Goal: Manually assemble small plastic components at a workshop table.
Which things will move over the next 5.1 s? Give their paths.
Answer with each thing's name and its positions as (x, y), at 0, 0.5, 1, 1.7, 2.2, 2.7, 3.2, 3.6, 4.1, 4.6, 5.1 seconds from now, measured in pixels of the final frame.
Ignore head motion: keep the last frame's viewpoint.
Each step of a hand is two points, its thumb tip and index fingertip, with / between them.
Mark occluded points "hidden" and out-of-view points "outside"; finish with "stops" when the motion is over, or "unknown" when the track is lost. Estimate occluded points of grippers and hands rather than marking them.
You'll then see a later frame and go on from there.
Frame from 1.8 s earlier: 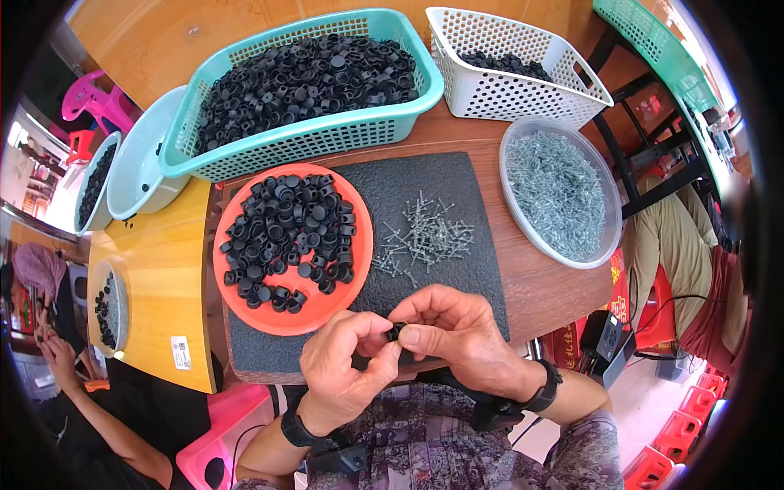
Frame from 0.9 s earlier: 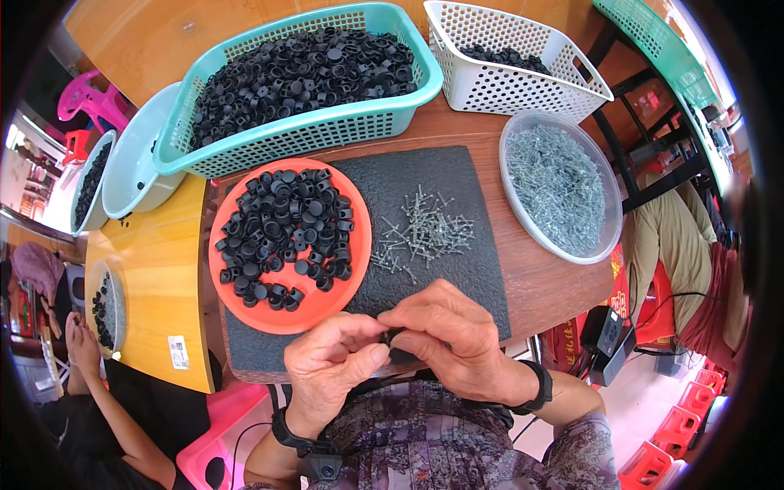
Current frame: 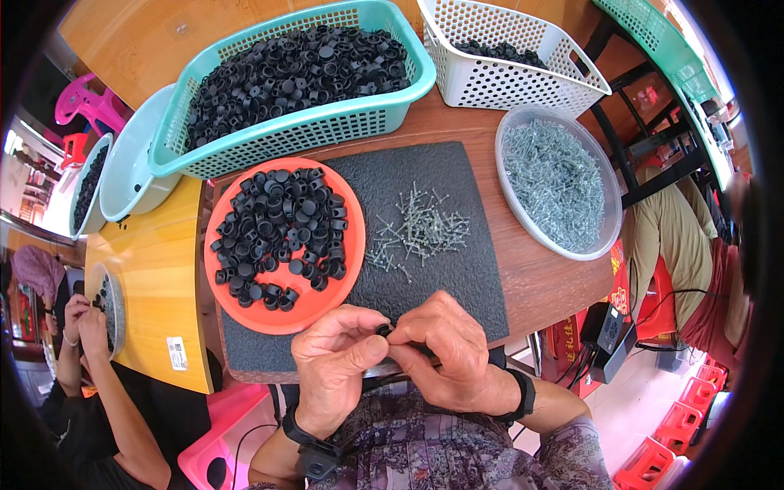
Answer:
small black plastic insert: (383, 330) (386, 330) (388, 328) (384, 336) (381, 338) (383, 331) (384, 311) (383, 289) (393, 295) (396, 307) (386, 326)
thin metal pin: hidden hidden hidden hidden (412, 279) (419, 287) (417, 284) (399, 286) (408, 293) (409, 306) (398, 318)
left hand: (380, 339)/(375, 316) (376, 334)/(377, 321) (382, 336)/(387, 312) (383, 342)/(381, 327) (380, 346)/(381, 328) (379, 337)/(381, 321) (386, 320)/(380, 301) (389, 295)/(382, 279) (394, 298)/(390, 283) (394, 316)/(393, 294) (390, 337)/(380, 316)
right hand: (394, 345)/(401, 337) (401, 335)/(405, 324) (401, 330)/(412, 318) (427, 288)/(431, 273) (429, 286)/(433, 281) (432, 282)/(431, 269) (427, 270)/(429, 254) (414, 280)/(405, 273) (421, 294)/(418, 286) (423, 310)/(423, 304) (410, 327)/(411, 318)

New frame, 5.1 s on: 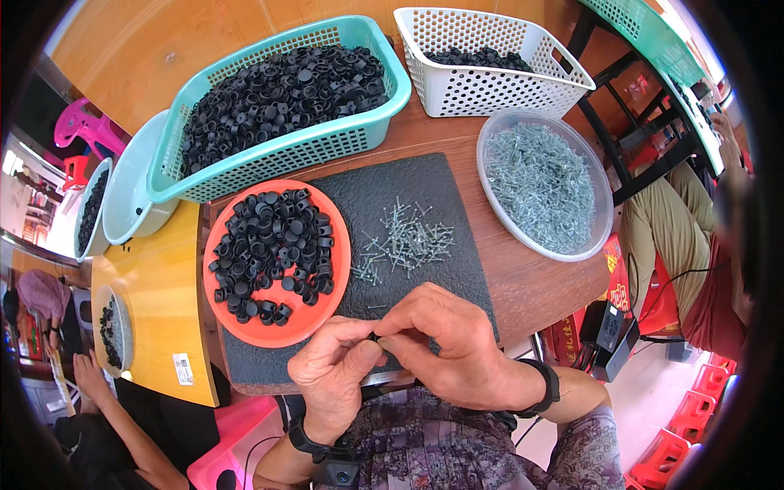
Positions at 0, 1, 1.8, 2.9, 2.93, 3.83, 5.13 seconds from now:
small black plastic insert: (374, 337) (356, 349) (383, 347) (382, 353) (383, 353) (391, 348) (398, 344)
black plastic cap: hidden (386, 326) (399, 341) (394, 352) (395, 352) (398, 348) (403, 343)
thin metal pin: (384, 329) (365, 349) (395, 345) hidden hidden hidden hidden
left hand: (377, 347)/(369, 328) (351, 358)/(353, 339) (388, 356)/(377, 337) (393, 365)/(380, 339) (394, 365)/(381, 337) (395, 363)/(391, 328) (403, 361)/(397, 325)
right hand: (394, 337)/(393, 329) (391, 336)/(390, 316) (413, 348)/(398, 325) (403, 358)/(401, 339) (404, 358)/(402, 339) (408, 354)/(407, 338) (418, 338)/(415, 331)

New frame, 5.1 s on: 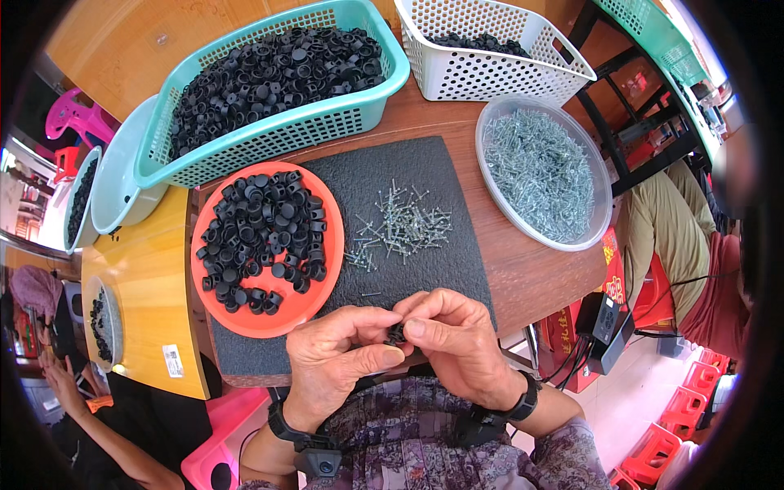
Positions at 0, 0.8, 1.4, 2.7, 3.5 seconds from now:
left hand: (399, 353)/(392, 314) (403, 356)/(386, 311) (404, 354)/(389, 314) (405, 354)/(386, 322) (413, 361)/(390, 335)
right hand: (414, 328)/(411, 321) (408, 334)/(409, 319) (409, 335)/(410, 322) (404, 342)/(405, 330) (387, 387)/(391, 319)

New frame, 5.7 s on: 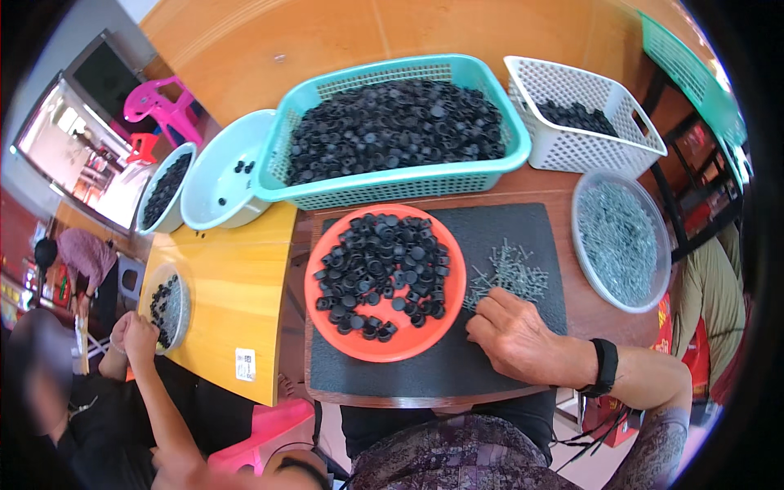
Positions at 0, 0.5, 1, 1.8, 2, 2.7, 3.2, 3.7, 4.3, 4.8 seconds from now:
thin metal pin: hidden hidden hidden hidden hidden hidden (499, 337) (487, 345) (483, 341) (492, 346)
small black plastic insert: hidden hidden hidden hidden hidden hidden (417, 336) (475, 352) (474, 344) (481, 349)
left hand: outside (364, 310)/(361, 302) (348, 293)/(348, 282) (364, 312)/(362, 310) (364, 302)/(364, 303) (365, 311)/(373, 308) (418, 348)/(411, 333) (473, 358)/(473, 341) (472, 351)/(469, 331) (479, 350)/(482, 335)
right hand: (487, 346)/(485, 338) (497, 348)/(502, 341) (504, 345)/(511, 339) (505, 344)/(512, 340) (508, 343)/(514, 340) (504, 344)/(502, 329) (505, 341)/(503, 332) (492, 348)/(493, 337) (482, 356)/(493, 346) (487, 358)/(497, 352)

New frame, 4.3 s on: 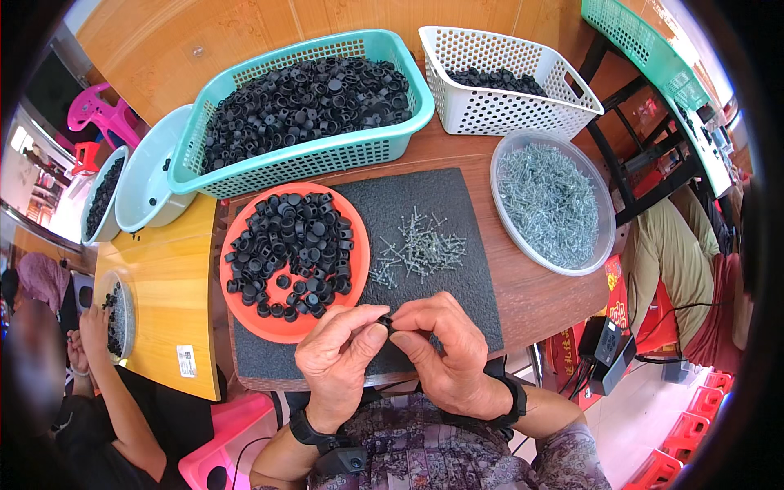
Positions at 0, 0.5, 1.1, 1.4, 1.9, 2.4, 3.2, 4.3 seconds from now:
thin metal pin: (391, 318) (401, 324) (414, 330) (411, 332) (413, 334) (416, 336) (392, 355) (375, 358)
small black plastic insert: (385, 322) (393, 327) (403, 333) (403, 332) (400, 334) (408, 337) (388, 358) (372, 359)
left hand: (384, 330)/(378, 309) (394, 328)/(398, 312) (397, 338)/(394, 318) (399, 339)/(394, 320) (398, 339)/(395, 322) (397, 337)/(397, 314) (379, 360)/(393, 354) (363, 363)/(374, 353)
right hand: (395, 334)/(404, 323) (403, 337)/(410, 330) (426, 331)/(425, 318) (419, 334)/(423, 324) (412, 342)/(416, 325) (411, 350)/(409, 322) (396, 310)/(383, 280) (380, 315)/(371, 307)

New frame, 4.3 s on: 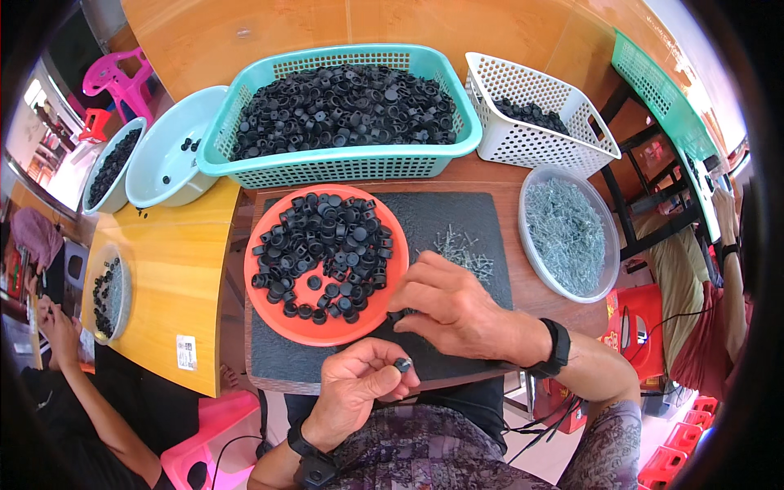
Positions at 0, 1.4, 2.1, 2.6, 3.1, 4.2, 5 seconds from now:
thin metal pin: (405, 364) (433, 335) (449, 345) (446, 347) hidden hidden hidden
small black plastic insert: (402, 365) (429, 338) (442, 352) (439, 348) (440, 352) stops
black plastic cap: (398, 315) (452, 339) (452, 341) (448, 344) (447, 351) (443, 357) (441, 356)
left hand: (396, 367)/(401, 360) (424, 343)/(428, 336) (443, 359)/(433, 352) (443, 357)/(430, 355) (441, 366)/(428, 358) (451, 374)/(441, 339) (451, 375)/(439, 346)
right hand: (412, 322)/(408, 314) (456, 352)/(454, 329) (466, 339)/(447, 332) (458, 344)/(443, 333) (454, 355)/(447, 336) (450, 363)/(448, 350) (451, 359)/(451, 351)

